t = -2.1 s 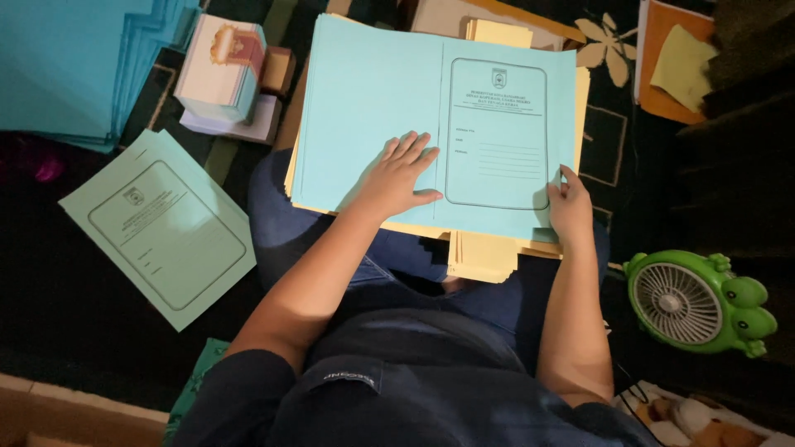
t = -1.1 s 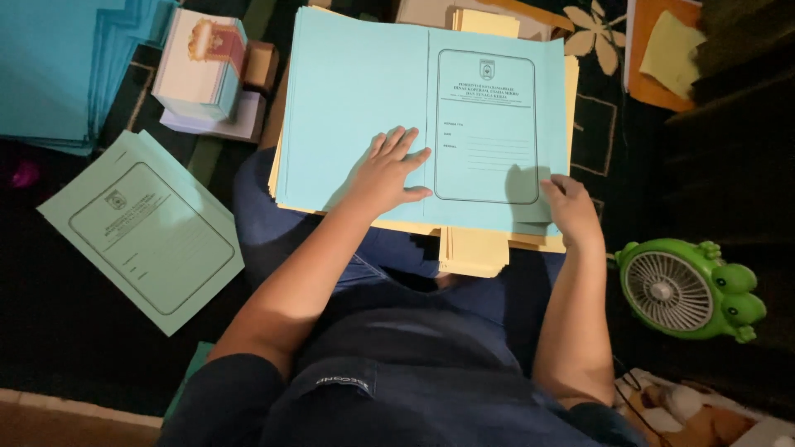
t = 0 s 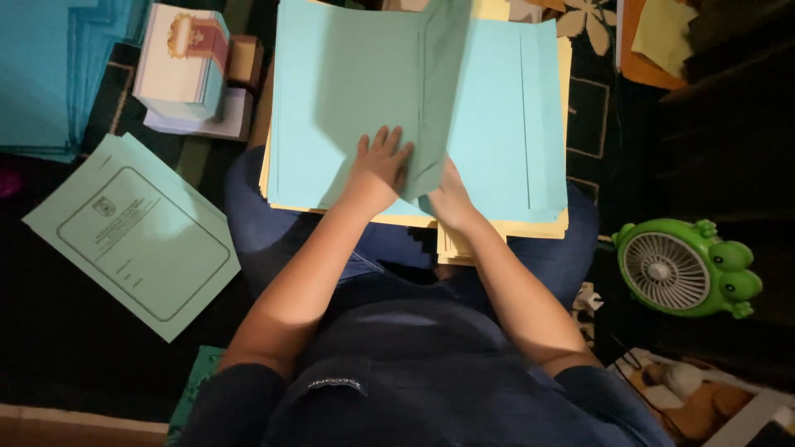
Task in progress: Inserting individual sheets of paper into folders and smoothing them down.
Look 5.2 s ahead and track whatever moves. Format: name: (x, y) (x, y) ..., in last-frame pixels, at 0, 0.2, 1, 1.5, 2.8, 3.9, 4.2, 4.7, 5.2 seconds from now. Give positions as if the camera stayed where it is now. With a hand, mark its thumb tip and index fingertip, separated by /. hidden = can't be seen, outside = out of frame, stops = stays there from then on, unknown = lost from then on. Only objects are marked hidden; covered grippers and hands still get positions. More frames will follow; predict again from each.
light blue printed folder: (453, 109) (431, 111) (422, 117) (414, 114) (410, 117) (424, 119) (422, 113) (421, 110) (412, 117)
left hand: (401, 177)/(411, 147) (320, 149)/(324, 122) (426, 104)/(423, 75) (423, 102)/(421, 73) (419, 100)/(418, 71) (454, 38)/(429, 11) (451, 48)/(431, 21) (442, 164)/(433, 130) (441, 175)/(433, 136)
right hand: (412, 164)/(417, 139) (405, 173)/(416, 142) (446, 155)/(463, 128) (510, 155)/(538, 131) (510, 80)/(529, 54) (513, 143)/(533, 119) (511, 142)/(530, 118) (509, 142)/(530, 120) (496, 58)/(521, 36)

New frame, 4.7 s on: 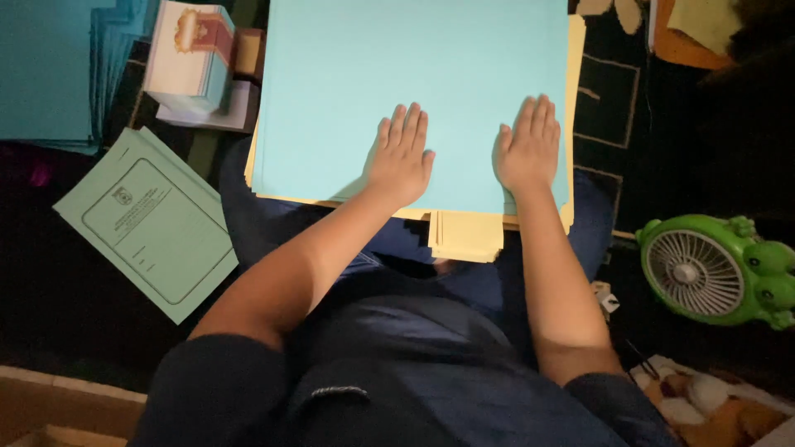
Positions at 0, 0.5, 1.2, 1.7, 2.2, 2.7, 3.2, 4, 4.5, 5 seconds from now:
light blue printed folder: (152, 228) (152, 228) (152, 228) (167, 227) (171, 225) (24, 173) (253, 93) (500, 118) stops
left hand: (431, 153)/(423, 117) (429, 164)/(421, 124) (346, 219)/(338, 214) (190, 280)/(153, 290) (162, 291)/(163, 291) outside (233, 224)/(218, 216) (427, 169)/(421, 140) (431, 183)/(422, 140) (432, 188)/(421, 142)
right hand: (505, 127)/(530, 104) (492, 37)/(522, 12) (367, 131)/(372, 95) (181, 291)/(143, 238) (243, 275)/(245, 236) (168, 242)/(170, 207) (421, 202)/(425, 175) (560, 191)/(574, 174) (555, 194)/(569, 176) (545, 195)/(570, 175)

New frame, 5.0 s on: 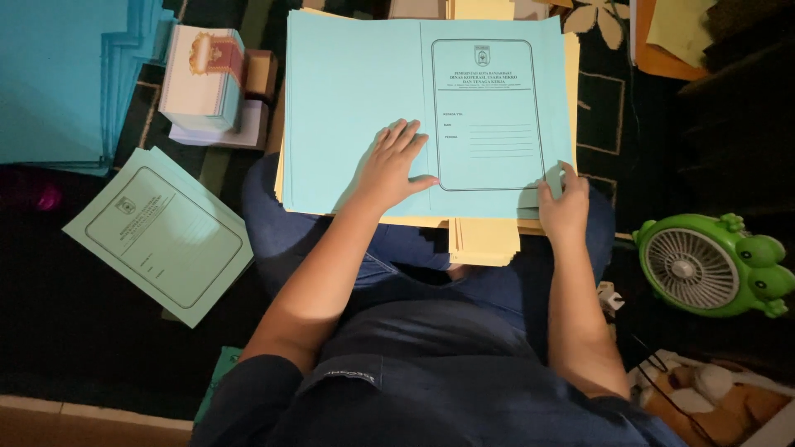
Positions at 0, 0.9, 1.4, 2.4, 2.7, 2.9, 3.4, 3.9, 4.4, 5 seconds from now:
light blue printed folder: (493, 117) (489, 115) (488, 115) (484, 115) (482, 116) (483, 115) (481, 114) (482, 107) (449, 94) (432, 113)
left hand: (438, 180)/(426, 138) (437, 180)/(425, 138) (437, 181)/(425, 138) (437, 183)/(424, 140) (435, 184)/(423, 141) (435, 183)/(424, 141) (433, 183)/(422, 140) (434, 181)/(422, 140) (404, 163)/(421, 141) (438, 100)/(443, 74)
right hand: (544, 185)/(565, 167) (545, 184)/(561, 170) (556, 187)/(562, 166) (538, 182)/(559, 173) (538, 181)/(563, 170) (541, 177)/(561, 167) (541, 174)/(570, 160) (572, 147)/(549, 152) (426, 168)/(429, 142) (410, 188)/(421, 144)

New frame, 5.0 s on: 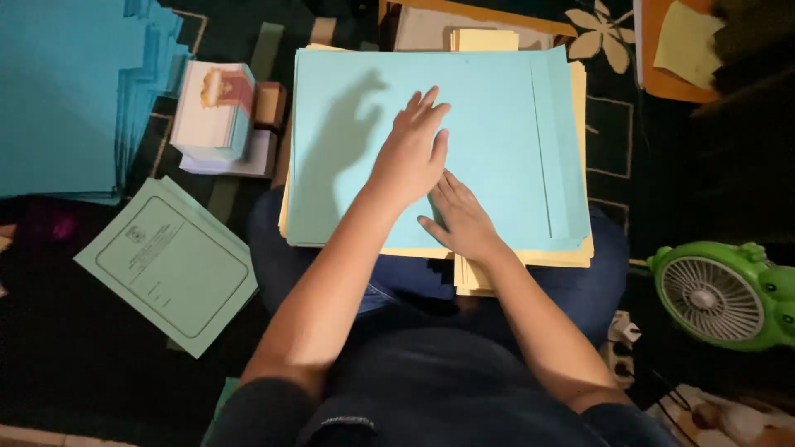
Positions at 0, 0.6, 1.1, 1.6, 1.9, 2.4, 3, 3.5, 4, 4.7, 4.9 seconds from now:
light blue printed folder: (437, 149) (430, 150) (424, 155) (425, 153) (423, 155) (421, 159) (427, 145) (430, 152) (430, 147) (429, 151) (427, 153)
left hand: (443, 136)/(448, 110) (441, 140)/(435, 111) (444, 143)/(436, 113) (443, 140)/(437, 111) (443, 141)/(435, 112) (428, 136)/(420, 109) (450, 201)/(437, 168) (447, 76)/(430, 50) (445, 181)/(429, 144) (436, 212)/(420, 179) (436, 212)/(421, 179)
right hand: (416, 220)/(426, 175) (432, 208)/(440, 173) (519, 201)/(544, 175) (528, 200)/(553, 175) (521, 133)/(542, 110) (518, 108)/(538, 84) (528, 191)/(548, 164) (539, 182)/(555, 154) (532, 188)/(554, 158) (440, 92)/(449, 64) (497, 87)/(525, 66)

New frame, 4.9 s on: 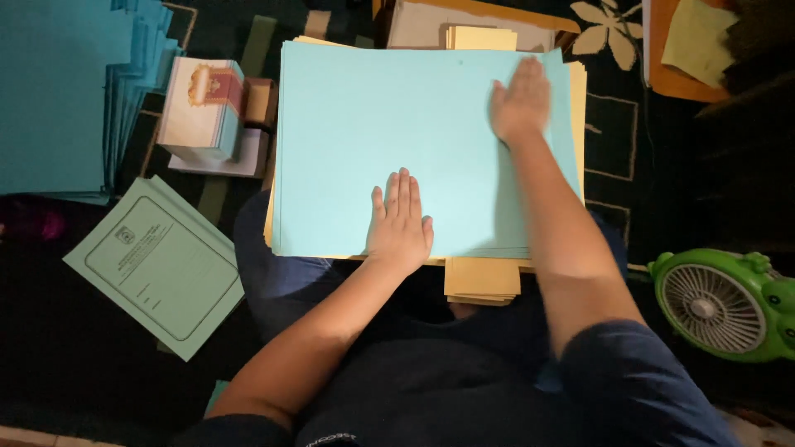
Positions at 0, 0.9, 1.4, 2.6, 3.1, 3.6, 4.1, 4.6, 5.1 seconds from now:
light blue printed folder: (159, 269) (159, 269) (166, 263) (175, 261) (159, 266) (145, 221) (322, 122) (302, 152) (321, 173)
left hand: (428, 217)/(413, 182) (217, 269)/(215, 265) (192, 323)/(158, 338) (168, 333)/(162, 339) (134, 323)/(137, 320) (58, 343)/(73, 338) (208, 260)/(192, 218) (211, 253)/(219, 250) (255, 251)/(257, 239)
right hand: (495, 85)/(524, 62) (336, 267)/(345, 219) (222, 321)/(198, 285) (226, 290)/(243, 273) (218, 282)/(224, 244) (249, 252)/(235, 247) (444, 213)/(435, 217) (414, 218)/(407, 222) (410, 226)/(411, 209)

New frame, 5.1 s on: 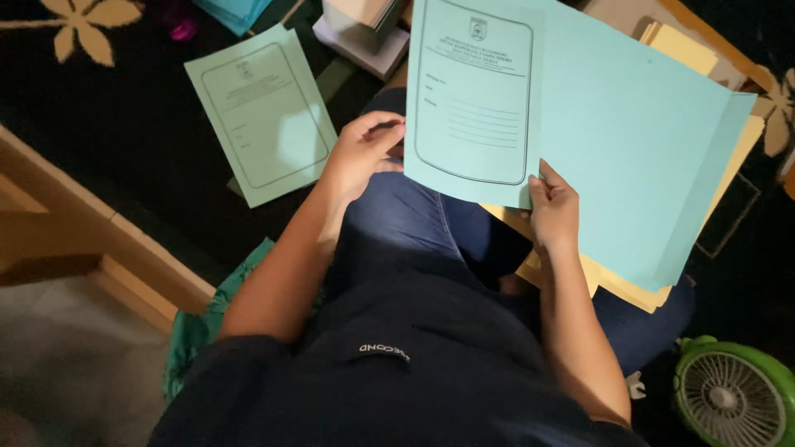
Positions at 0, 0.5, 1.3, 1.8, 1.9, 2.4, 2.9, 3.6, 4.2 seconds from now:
light blue printed folder: (475, 93) (471, 99) (467, 94) (469, 97) (467, 97) (569, 113) (567, 115) (659, 163) (651, 162)
light blue printed folder: hidden hidden hidden hidden hidden (238, 60) (265, 119) (277, 120) (277, 120)
left hand: (405, 128)/(404, 120) (406, 129)/(402, 113) (400, 133)/(398, 113) (397, 138)/(395, 107) (398, 136)/(391, 104) (214, 120)/(215, 121) (236, 174)/(238, 172) (555, 163)/(571, 153) (563, 196)/(575, 156)
right hand: (536, 179)/(540, 166) (531, 182)/(536, 169) (523, 190)/(530, 169) (511, 184)/(524, 177) (516, 183)/(520, 181) (608, 195)/(625, 183) (602, 195)/(618, 186) (669, 250)/(690, 239) (663, 246)/(685, 239)

